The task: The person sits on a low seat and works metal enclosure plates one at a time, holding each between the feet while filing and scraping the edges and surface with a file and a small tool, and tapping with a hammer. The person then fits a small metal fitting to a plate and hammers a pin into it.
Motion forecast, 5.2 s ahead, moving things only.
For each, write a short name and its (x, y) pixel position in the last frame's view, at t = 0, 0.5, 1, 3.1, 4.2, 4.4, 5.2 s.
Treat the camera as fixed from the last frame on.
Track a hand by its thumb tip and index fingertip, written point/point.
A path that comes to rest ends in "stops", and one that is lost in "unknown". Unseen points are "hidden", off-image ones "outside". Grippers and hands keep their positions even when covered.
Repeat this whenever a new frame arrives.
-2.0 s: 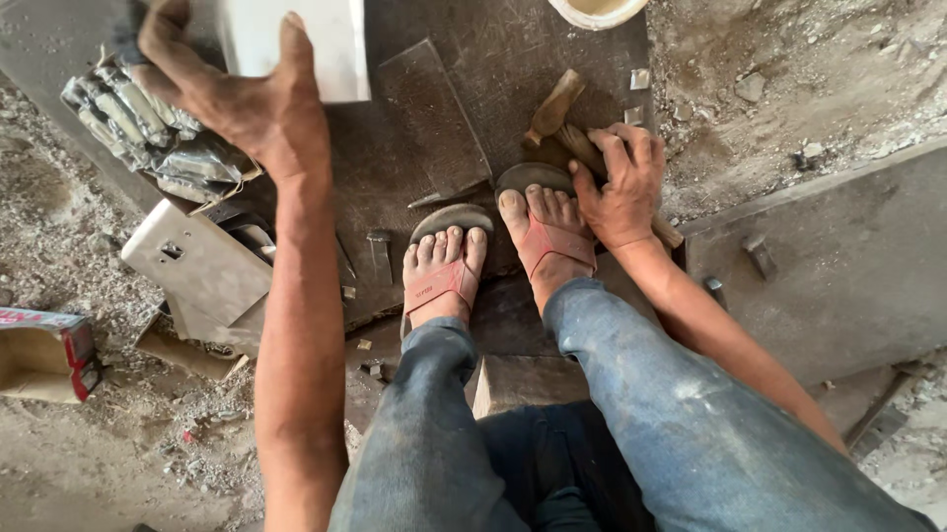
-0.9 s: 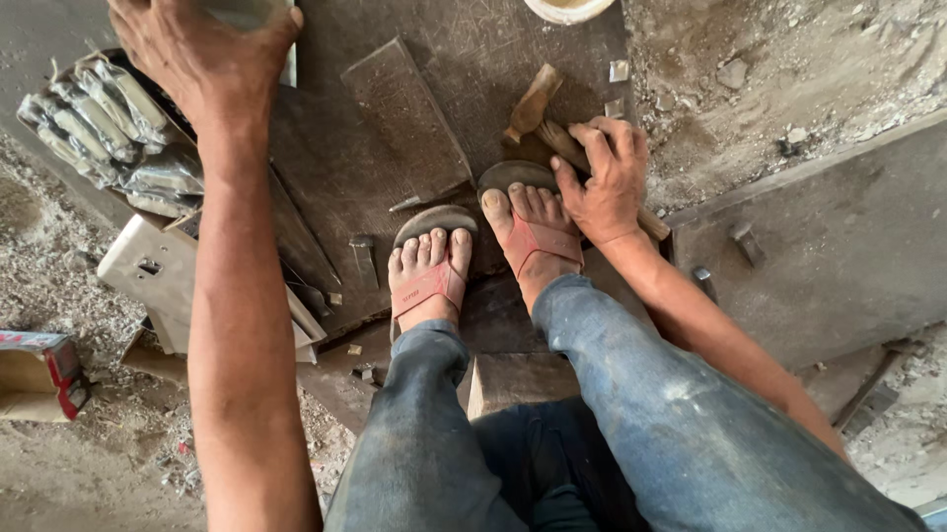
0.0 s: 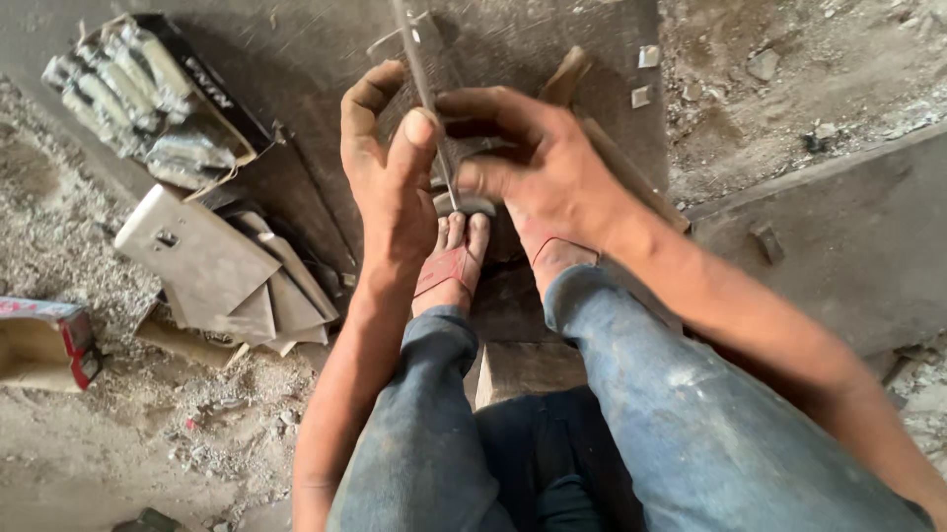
metal plate with square hole: (425, 92) (414, 95) (414, 115) (304, 125) (458, 93) (466, 93) (452, 102)
thin pointed metal file: (318, 197) (318, 197) (318, 197) hidden (338, 162) (356, 188) (308, 151)
left hand: (431, 123)/(400, 74) (461, 161)/(412, 113) (441, 156)/(396, 120) (329, 184)/(319, 182) (361, 195)/(327, 161) (364, 194)/(331, 148) (327, 137)/(312, 132)
right hand: (460, 185)/(446, 103) (472, 189)/(442, 115) (483, 188)/(452, 145) outside (496, 88)/(519, 75) (499, 89)/(524, 74) (468, 92)/(485, 29)

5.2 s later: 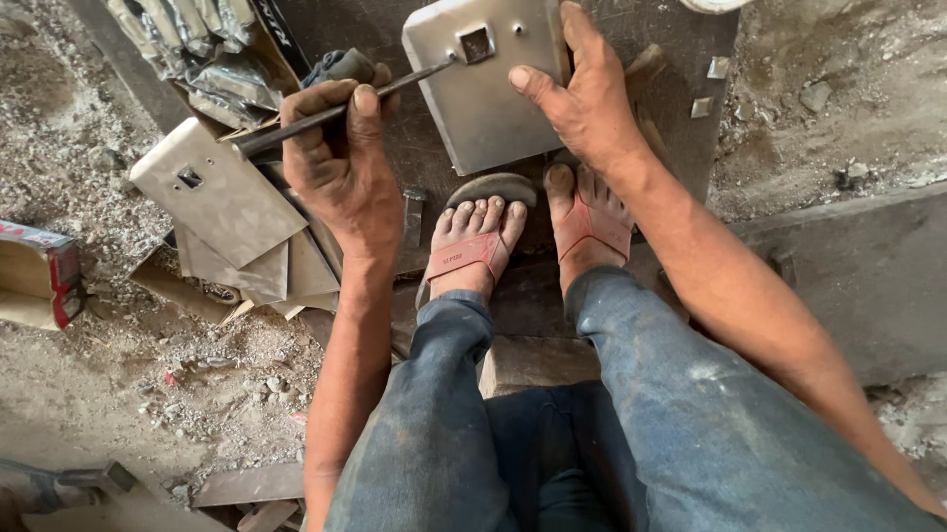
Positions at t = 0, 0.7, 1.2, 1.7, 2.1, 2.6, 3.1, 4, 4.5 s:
metal plate with square hole: (488, 83) (484, 84) (483, 74) (501, 84) (486, 74) (511, 88) (487, 74) (494, 89) (493, 94)
thin pointed metal file: (343, 108) (353, 107) (480, 113) (431, 123) (391, 131) hidden hidden (453, 75) (441, 80)
left hand: (364, 97)/(348, 89) (399, 88)/(384, 80) (490, 155)/(501, 130) (495, 3)/outside (405, 126)/(402, 106) (506, 50)/(494, 31) (450, 27)/(437, 29) (507, 51)/(495, 42) (488, 52)/(482, 43)
right hand: (508, 75)/(534, 13) (505, 78)/(524, 3) (506, 70)/(520, 1) (503, 52)/(517, 9) (503, 64)/(525, 11) (510, 65)/outside (490, 58)/outside (494, 80)/(515, 33) (489, 82)/(513, 30)

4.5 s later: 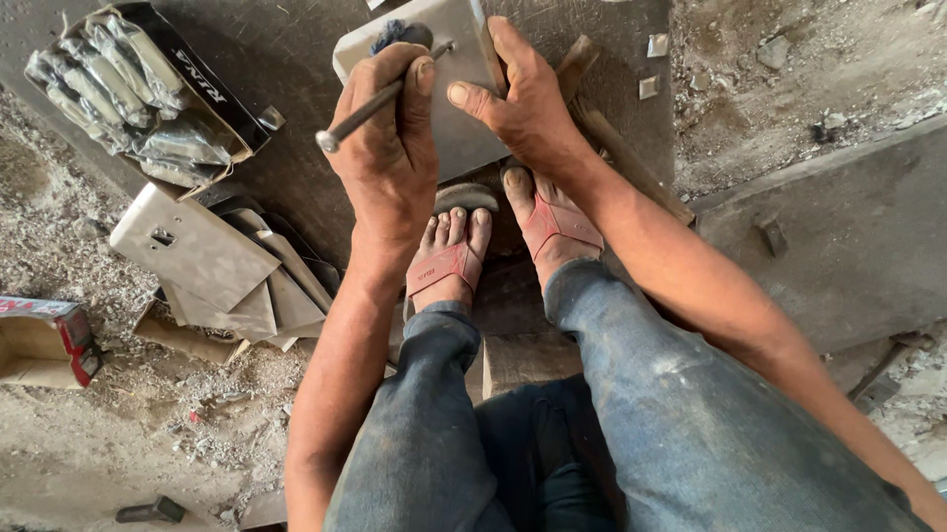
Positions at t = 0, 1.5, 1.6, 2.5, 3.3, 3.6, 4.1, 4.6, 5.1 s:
metal plate with square hole: (448, 96) (418, 87) (412, 89) (416, 88) (396, 76) (443, 86) (450, 82) (469, 65) (465, 76)
wooden-handled hammer: (596, 126) (596, 126) (596, 126) (596, 126) (596, 126) (596, 126) (596, 126) (609, 103) (542, 87)
thin pointed metal file: (380, 98) hidden (571, 53) (571, 70) (359, 132) (282, 155) (311, 160) (334, 164) (334, 164)
right hand: (441, 85)/(457, 28) (434, 62)/outside (427, 60)/outside (452, 52)/(453, 4) (422, 20)/outside (442, 70)/(456, 24) (466, 77)/(479, 27) (610, 112)/(636, 79) (583, 112)/(586, 64)

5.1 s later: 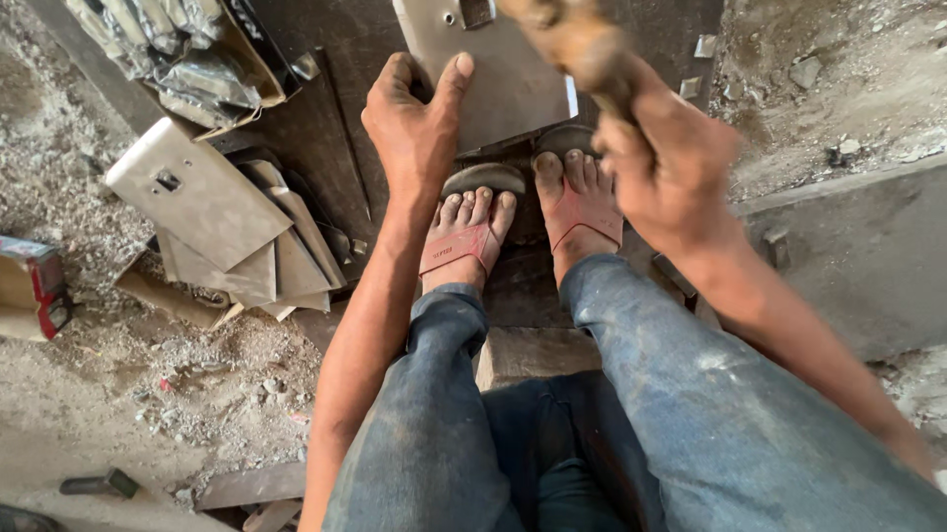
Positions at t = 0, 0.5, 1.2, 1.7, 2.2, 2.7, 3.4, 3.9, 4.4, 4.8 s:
wooden-handled hammer: (599, 71) (578, 40) (548, 63) (537, 64) (562, 38) (524, 23) (537, 38) (516, 65) (527, 46) (523, 67)
right hand: (609, 112)/(619, 63) (581, 69)/(586, 22) (575, 105)/(582, 56) (573, 108)/(576, 60) (574, 84)/(584, 28) (555, 74)/(567, 22) (567, 88)/(576, 42) (558, 108)/(561, 58) (571, 99)/(577, 46) (564, 110)/(571, 63)

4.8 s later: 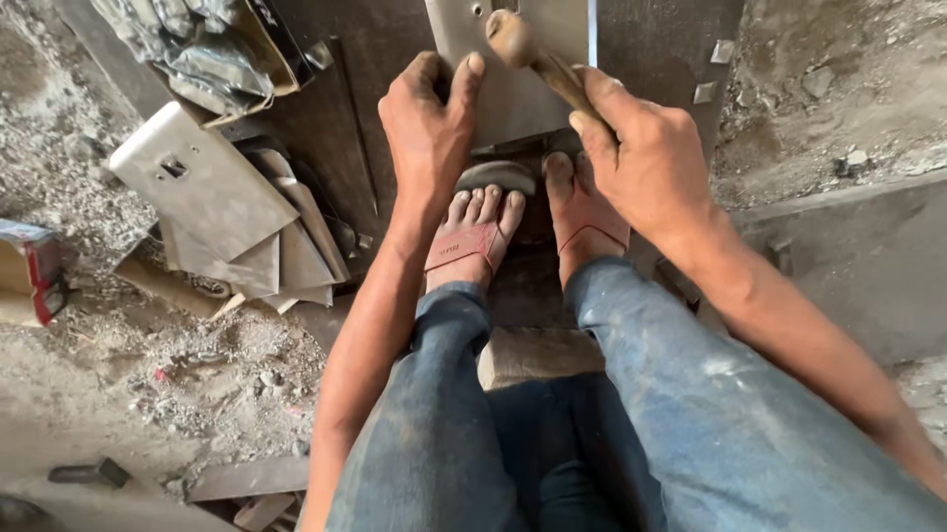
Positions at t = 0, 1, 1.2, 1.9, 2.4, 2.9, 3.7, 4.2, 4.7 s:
metal plate with square hole: (515, 62) (518, 64) (516, 59) (519, 51) (482, 58) (481, 60) (478, 52) (469, 45) (443, 54)
wooden-handled hammer: (547, 65) (571, 73) (547, 45) (534, 40) (609, 42) (590, 39) (560, 24) (647, 91) (560, 128)
left hand: (475, 55)/(451, 87) (485, 42)/(456, 81) (481, 42)/(452, 79) (480, 42)/(453, 80) (446, 53)/(430, 95) (438, 56)/(409, 105) (442, 51)/(413, 94) (447, 104)/(450, 84) (458, 124)/(471, 93)
right hand: (581, 111)/(591, 64) (571, 86)/(576, 41) (565, 94)/(570, 44) (566, 101)/(572, 51) (612, 97)/(622, 60) (590, 81)/(597, 27) (585, 82)/(601, 39) (642, 129)/(649, 138) (583, 158)/(588, 117)

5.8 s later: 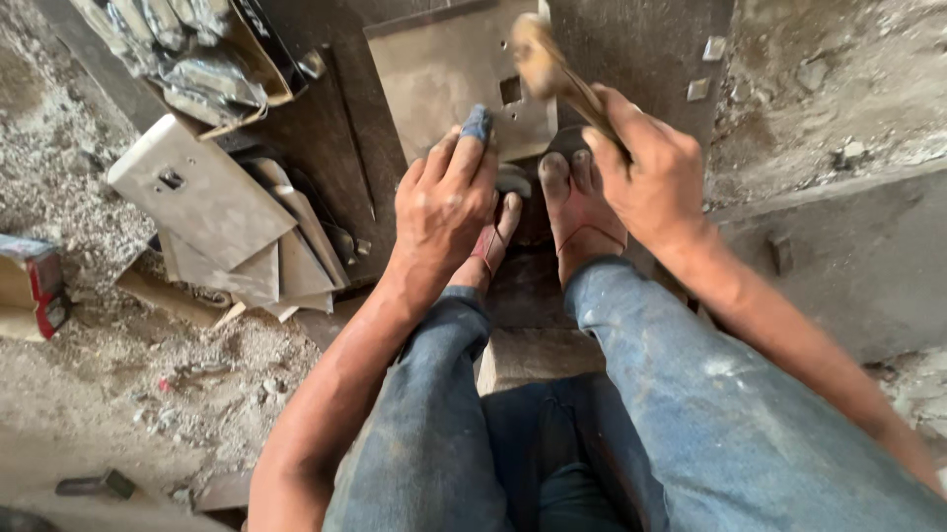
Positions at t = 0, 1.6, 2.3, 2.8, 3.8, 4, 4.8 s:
metal plate with square hole: (459, 86) (253, 235) stops
metal plate with square hole: hidden outside (532, 115) (504, 94) (511, 101) stops
wooden-handled hammer: (573, 92) (642, 35) stops
thin pointed metal file: (351, 133) (351, 133) (351, 133) (334, 115) (363, 132) (371, 134) (444, 24)
left hand: (482, 168)/(488, 132) (452, 198)/(416, 145) (469, 139)/(460, 121) (348, 144)/(310, 95) (344, 138)/(348, 111) (360, 139)/(362, 120) outside
right hand: (590, 133)/(599, 94) outside (583, 119)/(581, 98) (541, 101)/(554, 91) (535, 112)/(531, 91) stops

